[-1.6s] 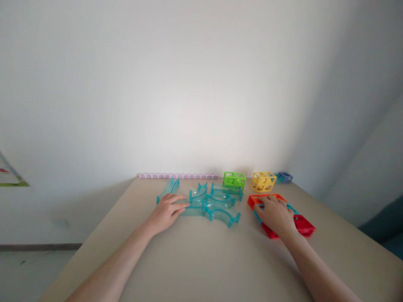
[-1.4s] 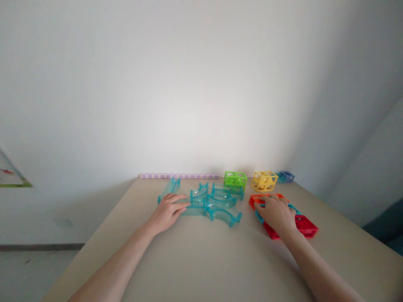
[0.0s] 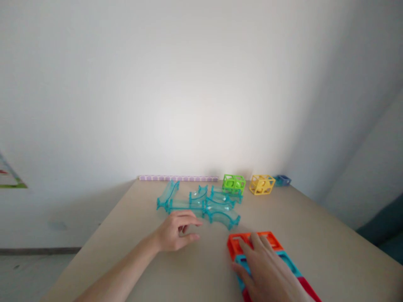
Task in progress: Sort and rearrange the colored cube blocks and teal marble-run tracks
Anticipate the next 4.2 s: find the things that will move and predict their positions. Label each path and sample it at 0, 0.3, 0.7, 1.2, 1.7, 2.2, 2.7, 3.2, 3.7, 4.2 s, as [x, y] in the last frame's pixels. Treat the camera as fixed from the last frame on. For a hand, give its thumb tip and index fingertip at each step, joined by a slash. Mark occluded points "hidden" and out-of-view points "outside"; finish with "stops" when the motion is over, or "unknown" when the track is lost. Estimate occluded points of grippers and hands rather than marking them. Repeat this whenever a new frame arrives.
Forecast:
red, blue and orange cube block slab: [268, 268] [217, 262] [217, 259] [204, 259] [199, 258] [198, 258] [193, 259] stops
left hand: [198, 238]/[202, 227] [200, 264]/[208, 234] [194, 251]/[197, 235] [185, 239]/[186, 234] [181, 240]/[181, 236] [179, 240]/[178, 235] [178, 255]/[177, 237] [173, 261]/[181, 232] [173, 265]/[180, 233] [174, 264]/[180, 233]
right hand: [235, 261]/[237, 249] [203, 236]/[199, 243] [210, 231]/[201, 231] [207, 247]/[207, 236] [204, 245]/[207, 241] [204, 246]/[207, 242] [202, 238]/[206, 234] [191, 281]/[194, 236] [193, 270]/[196, 239] [189, 258]/[198, 238]

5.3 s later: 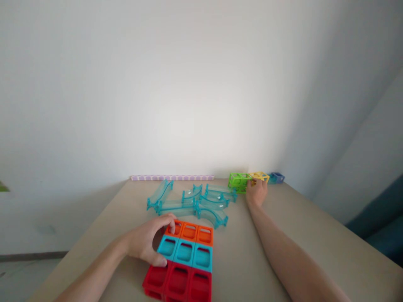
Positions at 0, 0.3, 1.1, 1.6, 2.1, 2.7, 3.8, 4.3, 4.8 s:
red, blue and orange cube block slab: [184, 257] [184, 257] [184, 257] [184, 257] [184, 257] [184, 256] [185, 249] [181, 250] [181, 250]
teal marble-run tracks: [196, 203] [196, 203] [194, 200] [193, 195] stops
left hand: [162, 268]/[170, 235] [163, 271]/[170, 235] [166, 209]/[171, 204] [166, 203]/[170, 197] [171, 242]/[175, 228] [166, 245]/[174, 225] [173, 226]/[181, 227] [174, 221]/[181, 225] [173, 222]/[181, 225]
right hand: [250, 181]/[251, 180] [251, 180]/[255, 179] [207, 213]/[208, 196] [206, 203]/[206, 190] [200, 224]/[195, 216] [198, 235]/[197, 234] [194, 239]/[191, 237] [240, 185]/[239, 179] [247, 182]/[263, 179]

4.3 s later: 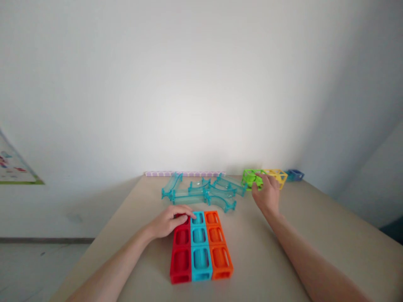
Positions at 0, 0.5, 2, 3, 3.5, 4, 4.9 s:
green cube block pair: [248, 179] [248, 178] [181, 210] [180, 210] [181, 212] [169, 200] [178, 211]
green cube block pair: [258, 179] [258, 178] [197, 199] [195, 201] [196, 202] [216, 199] [230, 247]
yellow cube blocks: [276, 178] [275, 178] [217, 183] [221, 187] [222, 188] [224, 175] [200, 228]
left hand: [188, 216]/[195, 220] [188, 217]/[195, 220] [193, 229]/[185, 189] [190, 209]/[188, 196] [192, 213]/[188, 198] [168, 194]/[173, 189] [180, 217]/[189, 195]
right hand: [255, 182]/[254, 176] [262, 179]/[280, 176] [210, 192]/[214, 184] [204, 202]/[208, 184] [206, 201]/[209, 187] [227, 189]/[218, 183] [214, 217]/[203, 223]

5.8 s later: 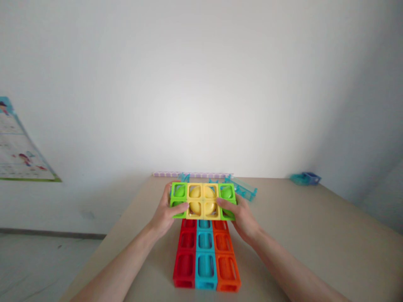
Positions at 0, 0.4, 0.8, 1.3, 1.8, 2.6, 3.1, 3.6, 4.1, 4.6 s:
green cube block pair: [179, 200] [179, 200] [178, 200] [172, 182] [183, 174] [183, 177] [183, 176] [176, 172] stops
green cube block pair: [228, 201] [228, 201] [227, 200] [215, 211] [209, 223] [199, 235] [205, 232] [243, 222] [257, 233] [253, 231]
yellow cube blocks: [203, 201] [203, 201] [203, 201] [193, 196] [195, 198] [191, 204] [191, 204] [180, 192] stops
left hand: [189, 204]/[180, 185] [189, 204]/[180, 184] [185, 200]/[178, 182] [173, 189]/[179, 181] [188, 194]/[191, 187] [190, 198]/[187, 190] [189, 196]/[188, 192] [176, 189]/[187, 193] stops
right hand: [217, 198]/[216, 193] [217, 199]/[217, 194] [222, 193]/[218, 194] [215, 200]/[212, 198] [209, 207]/[206, 210] [203, 211]/[207, 221] [206, 208]/[204, 218] [232, 204]/[233, 216] [239, 225]/[250, 231] [236, 221]/[248, 228]

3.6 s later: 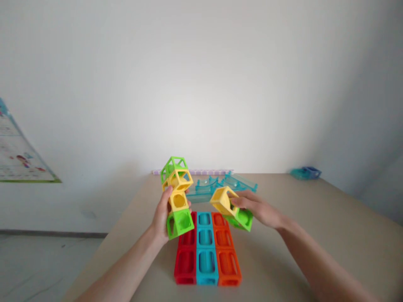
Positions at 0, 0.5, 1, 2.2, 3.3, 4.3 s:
red, blue and orange cube block slab: [206, 246] [206, 246] [206, 246] [205, 246] [222, 265] [238, 257]
green cube block pair: [174, 169] [174, 171] [175, 171] [169, 212] stops
green cube block pair: [242, 219] [256, 229] [252, 227] [254, 224] stops
yellow cube blocks: [178, 190] [178, 190] [179, 190] [154, 230] [148, 230] [156, 231]
left hand: [174, 187]/[186, 190] [174, 187]/[183, 190] [174, 188]/[184, 192] [153, 216]/[152, 215] [214, 221]/[229, 224] [166, 223]/[167, 203]
right hand: [230, 201]/[232, 213] [238, 221]/[250, 227] [235, 217]/[248, 224] [196, 293]/[182, 252] [204, 271]/[202, 258] [188, 233]/[185, 212]

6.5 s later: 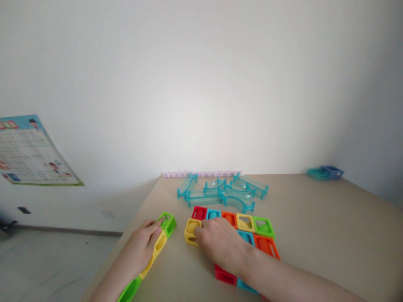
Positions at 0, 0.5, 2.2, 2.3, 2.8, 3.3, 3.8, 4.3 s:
red, blue and orange cube block slab: [247, 258] [247, 258] [247, 258] [247, 258] [247, 258] [247, 258] [247, 258] [241, 251]
green cube block pair: [167, 223] [153, 226] hidden [188, 248] [188, 248] [188, 248] [188, 248] [184, 248]
green cube block pair: [264, 227] [264, 227] [264, 227] [264, 227] [264, 227] [264, 227] [264, 227] [256, 224]
yellow cube blocks: [154, 253] [150, 255] hidden [205, 249] [205, 249] [205, 249] [205, 249] [201, 250]
left hand: [161, 226]/[167, 220] [153, 232]/[152, 226] [198, 230]/[195, 242] [202, 230]/[203, 234] [201, 238]/[208, 235] [202, 240]/[206, 237] [203, 247]/[203, 237] [202, 249]/[202, 238]

